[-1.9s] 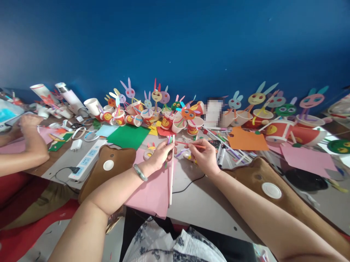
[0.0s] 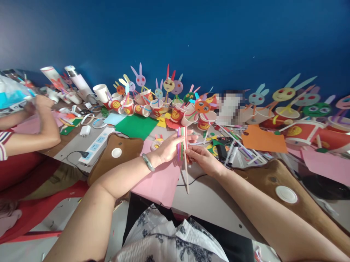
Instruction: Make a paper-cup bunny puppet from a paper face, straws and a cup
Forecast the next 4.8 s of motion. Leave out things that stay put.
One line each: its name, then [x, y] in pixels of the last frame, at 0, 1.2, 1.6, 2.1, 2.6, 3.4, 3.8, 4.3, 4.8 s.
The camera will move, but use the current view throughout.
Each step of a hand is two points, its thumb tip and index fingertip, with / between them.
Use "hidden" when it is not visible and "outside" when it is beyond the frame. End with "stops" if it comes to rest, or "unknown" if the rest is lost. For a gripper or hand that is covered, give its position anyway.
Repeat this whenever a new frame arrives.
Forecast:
bundle of short colored straws: [180, 144] [180, 146] [178, 143] [177, 140] [180, 143] [185, 139] stops
long pale pink straw: [186, 164] [190, 164] [191, 161] [233, 136] [213, 128] stops
short orange straw: [186, 141] [186, 140] [188, 138] [223, 130] hidden hidden hidden hidden hidden
left hand: [187, 136]/[194, 130] [186, 135]/[193, 132] [187, 133]/[193, 129] [184, 131]/[187, 127] [185, 132]/[191, 130] [191, 130]/[195, 133] [193, 134]/[198, 139] [189, 131]/[190, 139] [193, 137]/[184, 145]
right hand: [185, 150]/[187, 159] [185, 149]/[188, 156] [188, 146]/[190, 152] [243, 122]/[221, 128] [185, 147]/[186, 153] [183, 152]/[185, 161] [183, 153]/[183, 163] [184, 150]/[183, 159] [184, 151]/[183, 159]

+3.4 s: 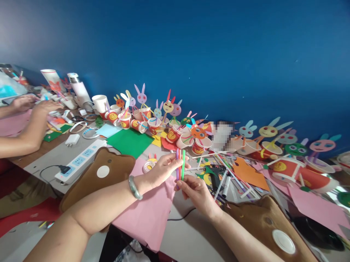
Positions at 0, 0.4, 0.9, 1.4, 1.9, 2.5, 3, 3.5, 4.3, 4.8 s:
bundle of short colored straws: [180, 164] [181, 166] [182, 165] [183, 166] [181, 169] [186, 161] [189, 160] [186, 162] [179, 168] [175, 175]
left hand: [187, 158]/[191, 159] [189, 162]/[193, 167] [186, 159]/[185, 166] [189, 165]/[178, 171] [187, 164]/[188, 170] [178, 159]/[182, 151] [179, 165]/[180, 168] [187, 164]/[182, 165] [185, 160]/[190, 162] [184, 161]/[187, 167]
right hand: [176, 179]/[177, 189] [176, 180]/[175, 190] [178, 177]/[176, 186] [178, 178]/[175, 186] [181, 180]/[170, 183] [184, 174]/[177, 177] [187, 172]/[178, 175] [183, 172]/[176, 181] [176, 181]/[169, 188] [188, 173]/[185, 173]

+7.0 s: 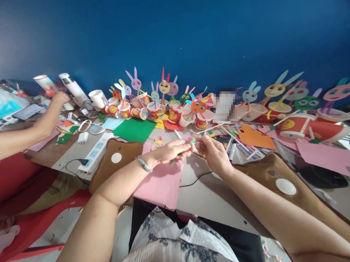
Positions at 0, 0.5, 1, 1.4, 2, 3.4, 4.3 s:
bundle of short colored straws: [183, 149] [159, 131] [163, 129] [176, 135] [180, 140] [180, 145] [178, 146]
clear tape roll: [156, 148] [167, 145] [180, 142] [195, 140] [200, 140] [200, 143] [195, 147]
left hand: [192, 144]/[191, 150] [162, 120]/[162, 123] [169, 123]/[168, 126] [184, 131]/[182, 138] [191, 145]/[185, 145] [187, 149]/[183, 150] [189, 146]/[185, 147]
right hand: [199, 137]/[193, 143] [163, 154]/[157, 150] [184, 144]/[184, 146] [202, 142]/[197, 143] [205, 138]/[201, 148] [198, 145]/[198, 150] [187, 154]/[193, 158]

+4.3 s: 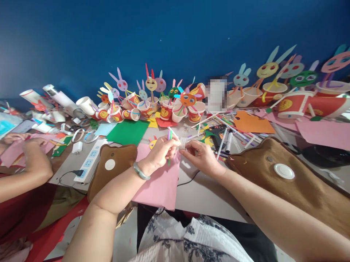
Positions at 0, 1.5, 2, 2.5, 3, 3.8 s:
clear tape roll: [185, 144] [182, 163] [182, 167] [183, 168] [184, 170] [181, 167]
left hand: [180, 143]/[176, 144] [179, 147]/[182, 142] [178, 145]/[177, 149] [181, 151]/[179, 152] stops
right hand: [180, 151]/[187, 154] [183, 149]/[185, 153] [181, 152]/[184, 156] [181, 153]/[183, 157] stops

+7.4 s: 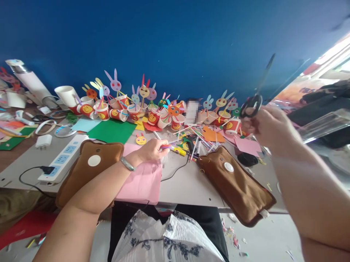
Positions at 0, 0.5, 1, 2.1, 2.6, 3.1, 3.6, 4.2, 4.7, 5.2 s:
black-handled scissors: [257, 95] [188, 133] [185, 143] [186, 146] [185, 151] [185, 155] [186, 157] stops
left hand: [168, 150]/[163, 152] [167, 150]/[162, 151] [170, 156]/[165, 159] [168, 153]/[166, 157] [169, 152]/[166, 154] [170, 155]/[167, 157] [170, 155]/[167, 159] [172, 151]/[166, 154] stops
right hand: [245, 107]/[242, 116] [181, 139]/[185, 140] [180, 145]/[188, 147] [186, 150]/[187, 148] unknown

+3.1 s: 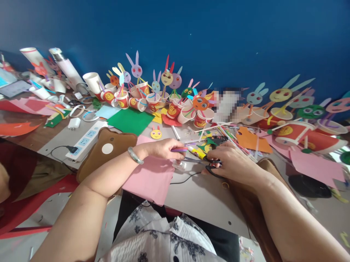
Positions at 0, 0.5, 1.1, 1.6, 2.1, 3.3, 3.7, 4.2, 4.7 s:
bundle of short colored straws: [178, 150] [178, 151] [178, 147] [179, 148] [180, 151] [177, 144] [175, 139] [178, 141] [180, 140]
clear tape roll: [179, 165] [179, 166] [180, 167] [179, 169] [178, 170] [177, 165] [178, 158] [185, 161] [188, 160]
black-handled scissors: [205, 162] [205, 164] [206, 163] [205, 165] [205, 166] [212, 162] [197, 172] [193, 175] [192, 175]
left hand: [184, 158]/[180, 160] [185, 159]/[180, 162] [188, 154]/[180, 156] [189, 155]/[180, 156] [189, 158]/[180, 159] [180, 158]/[184, 149] [180, 153]/[183, 144] [187, 155]/[188, 149] [190, 156]/[188, 147]
right hand: [204, 165]/[215, 166] [205, 167]/[213, 167] [207, 166]/[215, 166] [206, 167]/[214, 168] [206, 170]/[214, 170] [206, 174]/[226, 169] [209, 176]/[203, 172] [208, 178]/[199, 173] [196, 159]/[200, 160]

